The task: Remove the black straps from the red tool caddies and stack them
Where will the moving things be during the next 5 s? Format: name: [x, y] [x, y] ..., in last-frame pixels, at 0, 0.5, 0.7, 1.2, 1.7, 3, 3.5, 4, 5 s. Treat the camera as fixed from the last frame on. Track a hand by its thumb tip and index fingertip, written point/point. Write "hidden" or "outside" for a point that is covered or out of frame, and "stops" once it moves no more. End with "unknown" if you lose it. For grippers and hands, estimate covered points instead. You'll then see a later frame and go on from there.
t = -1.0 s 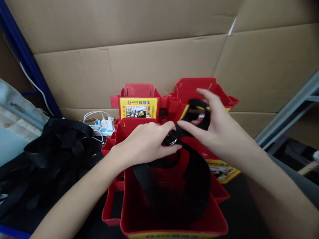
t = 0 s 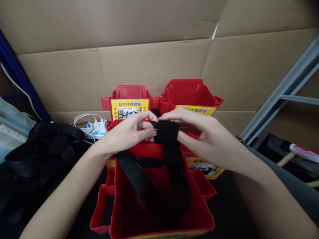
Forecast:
red tool caddy: [157, 196] [157, 196] [157, 196] [157, 196] [157, 196] [157, 196] [157, 196] [157, 196] [168, 196]
black strap with metal rings: [168, 143] [163, 145] [162, 148] [157, 148] [164, 138] [156, 131] [156, 122] [138, 168] [141, 170]
left hand: [160, 131]/[160, 129] [161, 134]/[158, 135] [164, 137]/[164, 134] [169, 140]/[165, 135] [167, 145]/[170, 128] [160, 141]/[163, 131] [116, 129]/[117, 128] [136, 158]/[144, 148] [126, 157]/[131, 149]
right hand: [171, 132]/[156, 120] [170, 129]/[160, 123] [172, 127]/[159, 128] [169, 130]/[164, 132] [188, 103]/[176, 125] [173, 131]/[163, 130] [217, 107]/[211, 111] [190, 128]/[186, 128] [164, 160]/[160, 158]

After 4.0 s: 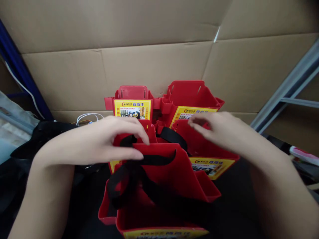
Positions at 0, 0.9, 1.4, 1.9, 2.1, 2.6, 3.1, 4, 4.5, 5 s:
red tool caddy: [160, 193] [170, 194] [176, 195] [179, 196] [178, 196] [174, 193] [178, 194] [172, 192] stops
black strap with metal rings: [142, 166] [144, 168] [149, 173] [147, 178] [144, 178] [147, 168] [153, 180] [152, 181] [143, 172] [140, 165]
left hand: [140, 156]/[148, 147] [129, 156]/[133, 149] [139, 163]/[136, 151] [133, 125]/[126, 129] [141, 158]/[149, 150] [131, 140]/[124, 139] [136, 153]/[137, 153] [146, 146]/[140, 152] stops
right hand: [192, 129]/[188, 128] [166, 160]/[162, 157] [163, 170]/[161, 179] [164, 170]/[161, 174] [152, 170]/[150, 168] [164, 154]/[162, 159] [170, 180]/[169, 185] [175, 191]/[171, 201] [155, 171]/[158, 178] [144, 166]/[148, 164]

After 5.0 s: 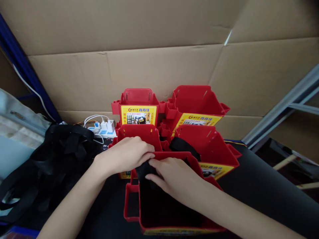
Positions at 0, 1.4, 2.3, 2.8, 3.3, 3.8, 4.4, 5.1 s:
black strap with metal rings: [147, 173] [164, 176] [207, 142] [217, 142] [214, 142] [183, 151] [177, 148] [194, 148]
right hand: [150, 172]/[153, 169] [187, 154]/[168, 146] [214, 136]/[203, 132] [221, 133]/[210, 125] [238, 131]/[228, 127] [185, 157]/[170, 149] [186, 158]/[184, 162] [179, 153]/[176, 148]

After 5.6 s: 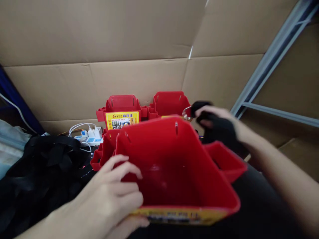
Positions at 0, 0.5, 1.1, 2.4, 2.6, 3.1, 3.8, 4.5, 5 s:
red tool caddy: [172, 173] [197, 128] stops
black strap with metal rings: hidden hidden [200, 141] [75, 164] [67, 164] [49, 166] hidden hidden hidden
left hand: [146, 209]/[131, 211] [191, 143]/[180, 138] [202, 166]/[184, 126] [67, 188]/[80, 160] [57, 174]/[76, 157] [42, 162]/[47, 152] [106, 169]/[105, 149] [129, 202]/[142, 193] [134, 201]/[147, 195]

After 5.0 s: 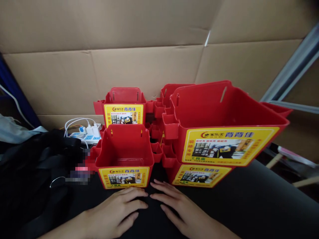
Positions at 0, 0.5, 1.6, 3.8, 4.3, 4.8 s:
red tool caddy: [224, 125] [224, 125] [224, 125] [161, 199] [162, 203] [163, 207]
black strap with metal rings: hidden hidden hidden [6, 165] [32, 151] hidden
left hand: [133, 215]/[150, 208] [133, 215]/[152, 209] [134, 215]/[152, 208] [144, 236]/[144, 210] [58, 159]/[54, 150] [166, 123]/[167, 128]
right hand: [163, 203]/[150, 194] [164, 204]/[150, 196] [163, 205]/[150, 197] [183, 237]/[173, 238] unknown

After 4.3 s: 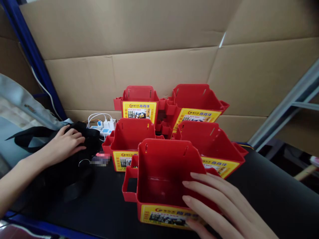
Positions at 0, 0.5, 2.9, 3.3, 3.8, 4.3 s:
black strap with metal rings: [70, 136] [160, 128] [189, 99] [177, 104] [210, 115] [205, 126]
left hand: [86, 145]/[83, 138] [179, 114]/[180, 118] [164, 68]/[165, 70] [165, 80]/[169, 79] [216, 133]/[210, 124] [185, 112]/[192, 110]

